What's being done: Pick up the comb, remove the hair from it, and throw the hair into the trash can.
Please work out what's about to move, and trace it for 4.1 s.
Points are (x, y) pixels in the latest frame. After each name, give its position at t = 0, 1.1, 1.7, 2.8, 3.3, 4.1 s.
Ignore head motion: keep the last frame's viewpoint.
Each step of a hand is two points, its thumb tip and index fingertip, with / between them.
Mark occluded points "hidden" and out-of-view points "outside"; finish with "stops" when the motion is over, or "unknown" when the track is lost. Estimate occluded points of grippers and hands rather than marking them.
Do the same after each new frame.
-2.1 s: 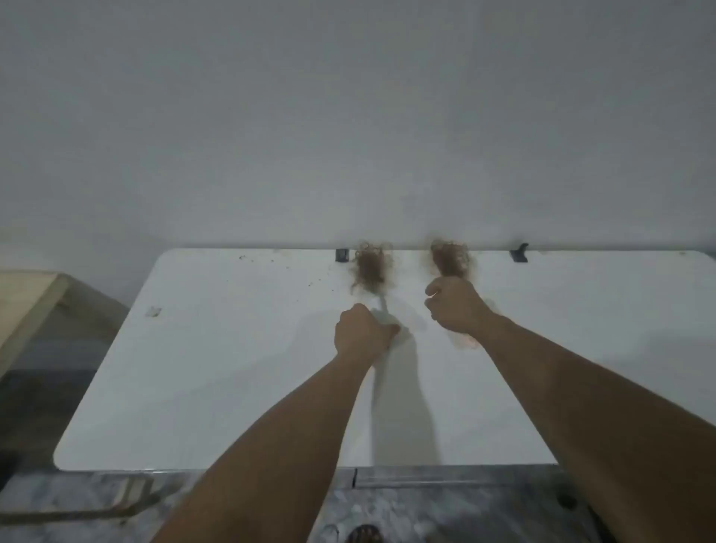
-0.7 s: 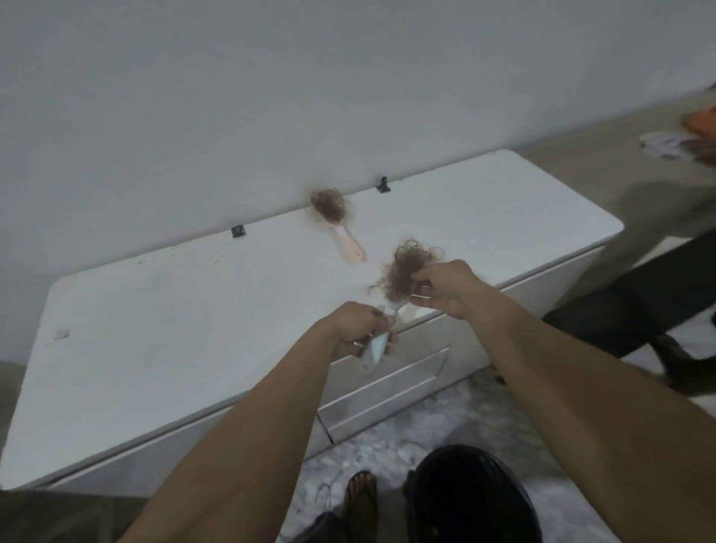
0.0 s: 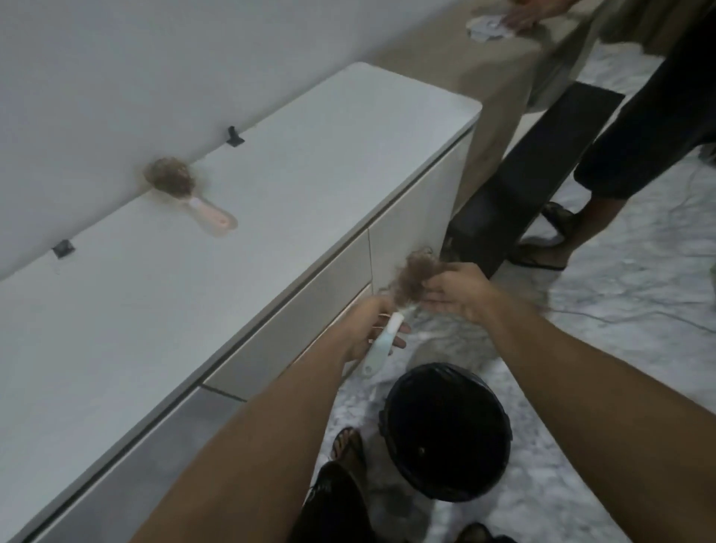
light blue hairbrush: (397, 317) (413, 411) (421, 400) (425, 366) (453, 376) (439, 370)
clump of brown hair: (415, 278) (433, 401) (445, 395) (441, 369) (465, 385) (453, 385)
left hand: (395, 312)/(401, 321) (426, 398)/(420, 410) (435, 396)/(429, 397) (439, 361)/(429, 368) (463, 381)/(451, 383) (449, 372)/(431, 380)
right hand: (424, 288)/(424, 276) (448, 405)/(449, 402) (462, 395)/(459, 392) (485, 413)/(484, 412) (461, 393)/(475, 386) (467, 432)/(466, 430)

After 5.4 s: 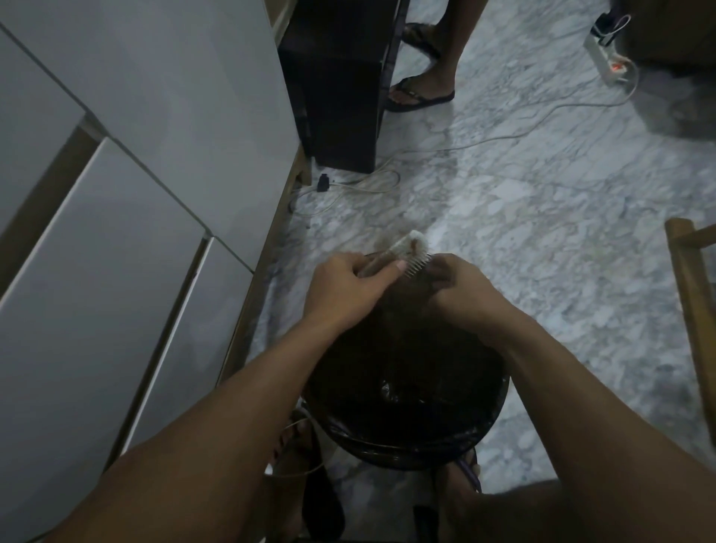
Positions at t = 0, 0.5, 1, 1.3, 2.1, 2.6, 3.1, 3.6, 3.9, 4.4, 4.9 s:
light blue hairbrush: (379, 264) (358, 242) (340, 254) (350, 255) (370, 295) (381, 295) (381, 291) (379, 298) (380, 289) (370, 283) (370, 284)
clump of brown hair: (397, 280) (373, 265) (351, 261) (360, 265) (369, 300) (395, 307) (389, 307) (407, 305) (412, 300) (397, 296) (410, 292)
left hand: (403, 259)/(384, 279) (378, 237)/(358, 271) (359, 242)/(343, 271) (369, 254)/(349, 277) (386, 291)/(357, 308) (387, 308)/(381, 314) (386, 303)/(375, 308) (400, 308)/(381, 319) (396, 299)/(382, 308) (381, 291)/(365, 306) (387, 290)/(363, 307)
right hand: (430, 303)/(418, 273) (420, 310)/(417, 327) (447, 357)/(446, 367) (447, 337)/(446, 342) (456, 287)/(446, 284) (409, 287)/(410, 274) (441, 276)/(436, 278) (407, 279)/(403, 278) (428, 261)/(426, 262) (408, 264)/(409, 260) (432, 270)/(426, 266)

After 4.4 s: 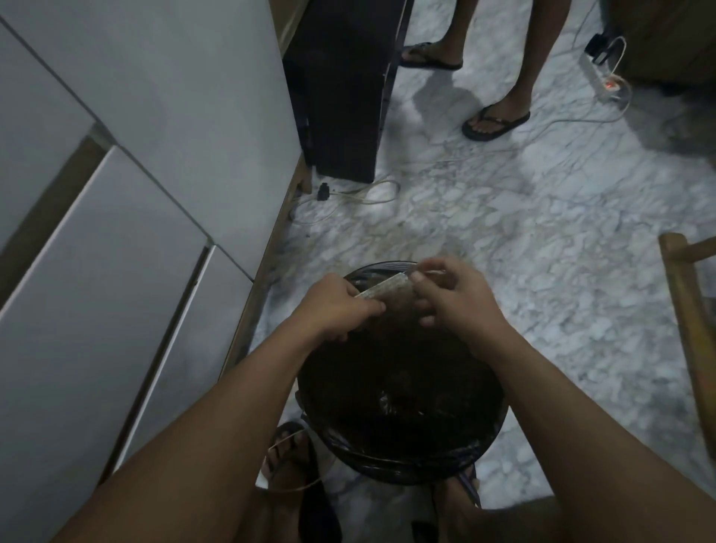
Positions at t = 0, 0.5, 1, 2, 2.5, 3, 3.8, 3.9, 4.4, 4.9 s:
light blue hairbrush: (373, 294) (373, 295) (358, 282) (347, 266) (385, 282) (359, 281) (373, 289) (370, 286) (378, 302) (366, 300)
clump of brown hair: (401, 308) (413, 304) (405, 295) (397, 292) (412, 297) (406, 293) (413, 313) (415, 319) (420, 317) (413, 326)
left hand: (384, 303)/(368, 317) (390, 301)/(365, 319) (375, 291)/(351, 296) (358, 267)/(336, 293) (392, 294)/(397, 293) (370, 279)/(370, 286) (373, 278)/(385, 275) (368, 275)/(377, 272) (389, 305)/(394, 297) (368, 309)/(375, 304)
right hand: (411, 276)/(413, 272) (436, 282)/(429, 278) (447, 292)/(437, 287) (432, 313)/(435, 318) (412, 296)/(428, 280) (428, 312)/(432, 312) (413, 319)/(419, 312) (421, 324)/(425, 320) (414, 292)/(422, 289) (440, 290)/(442, 305)

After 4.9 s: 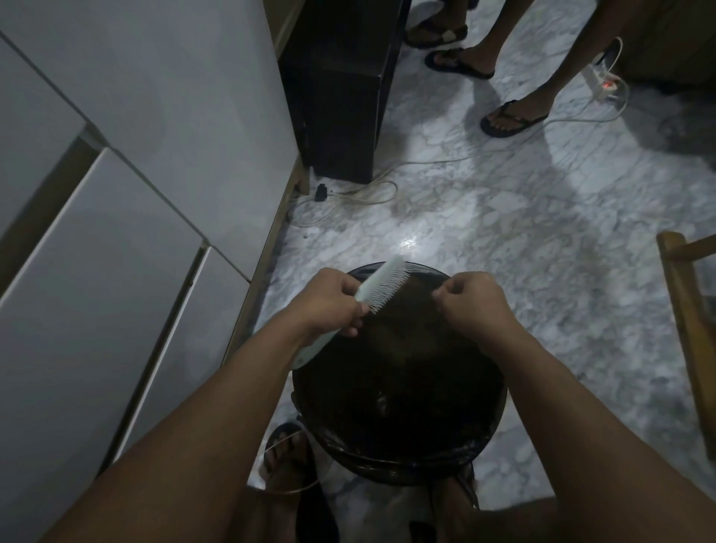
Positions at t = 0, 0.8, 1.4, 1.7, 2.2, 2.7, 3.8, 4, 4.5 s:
light blue hairbrush: (360, 301) (362, 305) (368, 297) (347, 276) (366, 296) (362, 291) (359, 304) (363, 316) (375, 304)
left hand: (363, 310)/(370, 305) (358, 309)/(371, 302) (367, 299)/(375, 300) (347, 275)/(356, 270) (369, 294)/(377, 290) (372, 294)/(371, 281) (364, 303)/(363, 300) (368, 317)/(363, 312) (397, 322)/(387, 291)
right hand: (434, 291)/(437, 306) (423, 290)/(421, 300) (395, 319)/(385, 324) (431, 349)/(425, 367) (402, 292)/(401, 291) (428, 306)/(420, 308) (417, 298)/(418, 299) (415, 300)/(411, 300) (412, 230)/(408, 235)

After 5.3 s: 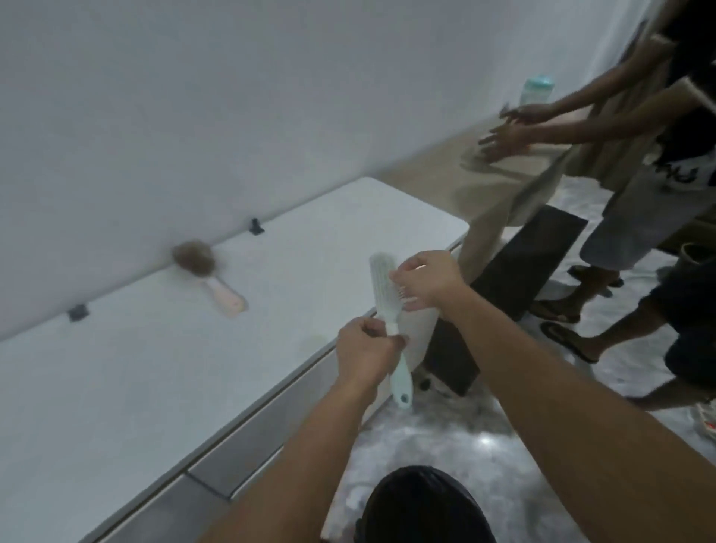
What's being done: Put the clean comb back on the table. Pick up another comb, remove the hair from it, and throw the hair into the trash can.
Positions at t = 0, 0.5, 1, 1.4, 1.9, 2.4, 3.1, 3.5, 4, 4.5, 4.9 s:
light blue hairbrush: (392, 327) (216, 317) (148, 326) (145, 322) (143, 324) (143, 324) (143, 324) (143, 324) (143, 324) hidden hidden
pink hairbrush: (210, 281) (210, 281) (210, 281) (210, 281) (210, 281) (215, 283) (273, 274) (345, 290) (436, 375) (440, 487) (413, 536)
clump of brown hair: (194, 257) (194, 257) (194, 257) (194, 257) (189, 259) (198, 261) (276, 241) (354, 252) (461, 343) (468, 468) (443, 523)
left hand: (407, 339)/(389, 334) (222, 324)/(214, 326) (149, 324)/(144, 328) (145, 319)/(139, 326) (199, 291)/(191, 295) (227, 297)/(221, 297) (281, 300)/(270, 285) (351, 274)/(357, 282) (450, 356)/(452, 368) (460, 469)/(451, 487) (447, 514)/(439, 530)
right hand: (389, 275)/(397, 276) (210, 282)/(200, 270) (145, 301)/(131, 293) (147, 292)/(140, 294) (201, 268)/(202, 265) (201, 270)/(209, 266) (272, 223)/(286, 224) (359, 243)/(367, 236) (466, 327)/(472, 324) (482, 476)/(484, 458) (454, 523)/(456, 508)

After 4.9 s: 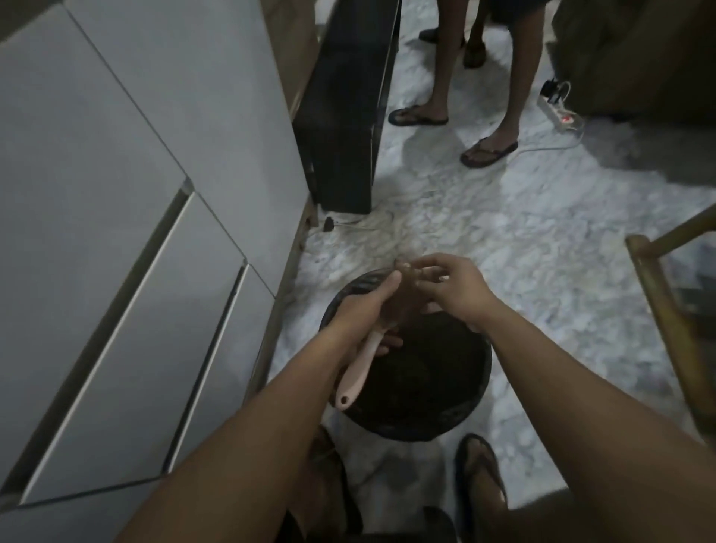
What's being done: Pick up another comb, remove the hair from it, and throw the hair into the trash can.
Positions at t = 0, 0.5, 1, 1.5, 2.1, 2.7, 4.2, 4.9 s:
pink hairbrush: (376, 334) (379, 293) (363, 288) (365, 288) (365, 286) (357, 279) (363, 262) (341, 248)
clump of brown hair: (403, 293) (391, 302) (387, 303) (389, 309) (391, 309) (383, 292) (391, 289) (373, 284)
left hand: (402, 276)/(402, 306) (391, 294)/(379, 311) (385, 298)/(369, 315) (386, 299)/(370, 314) (391, 300)/(375, 312) (383, 278)/(371, 299) (388, 277)/(368, 295) (360, 260)/(345, 283)
right hand: (416, 283)/(409, 267) (412, 292)/(404, 261) (420, 276)/(415, 275) (417, 286)/(411, 281) (406, 286)/(403, 281) (408, 280)/(401, 269) (403, 294)/(413, 279) (434, 303)/(434, 299)

